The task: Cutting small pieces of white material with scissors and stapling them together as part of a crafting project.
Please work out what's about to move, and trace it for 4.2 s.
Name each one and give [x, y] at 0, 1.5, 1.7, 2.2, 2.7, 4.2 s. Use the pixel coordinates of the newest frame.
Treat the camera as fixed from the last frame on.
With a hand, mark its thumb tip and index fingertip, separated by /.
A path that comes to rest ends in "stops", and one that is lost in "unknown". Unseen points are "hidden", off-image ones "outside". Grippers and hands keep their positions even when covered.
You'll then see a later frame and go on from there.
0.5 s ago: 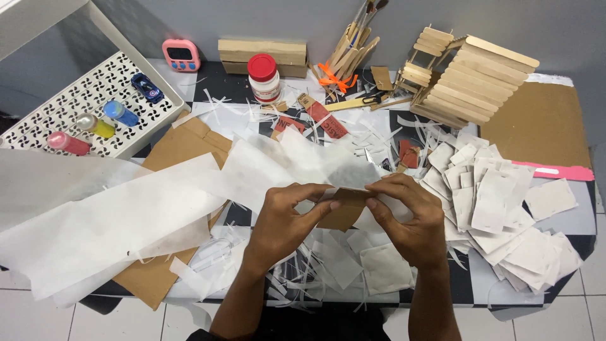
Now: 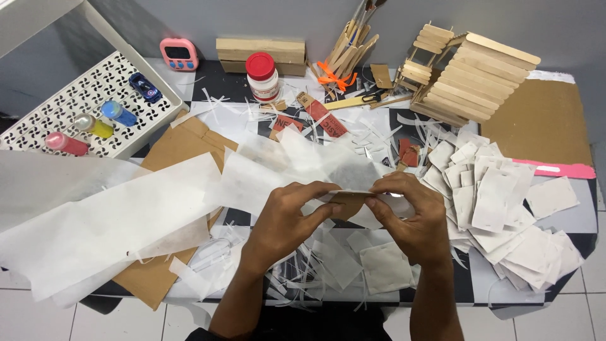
long white fabric sheet: [298, 177] [319, 174] [314, 169] [313, 172] [313, 173] [298, 160]
black-handled scissors: hidden hidden [384, 199] hidden hidden [387, 187]
left hand: [336, 206]/[341, 189] [330, 200]/[317, 167] [318, 193]/[304, 163] [326, 195]/[311, 162] [334, 204]/[314, 160] [304, 202]/[285, 168]
right hand: [369, 197]/[371, 191] [362, 208]/[353, 215] [369, 212]/[367, 212] [354, 209]/[351, 206] [356, 211]/[353, 205] [387, 203]/[402, 187]

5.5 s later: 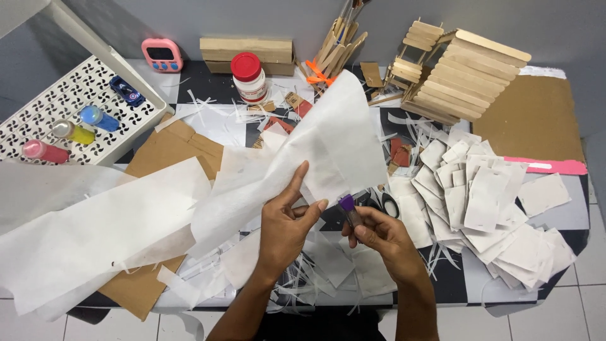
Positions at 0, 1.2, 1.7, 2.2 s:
long white fabric sheet: [301, 163] [296, 174] [288, 166] [245, 149]
purple stapler: [350, 212] [338, 212] [367, 205] [354, 203]
left hand: [325, 202]/[303, 162] [333, 202]/[300, 162] [316, 195]/[288, 159] [270, 188]/[230, 166]
right hand: [355, 230]/[344, 216] [341, 225]/[335, 215] [370, 217]/[361, 208] [358, 215]/[365, 200]

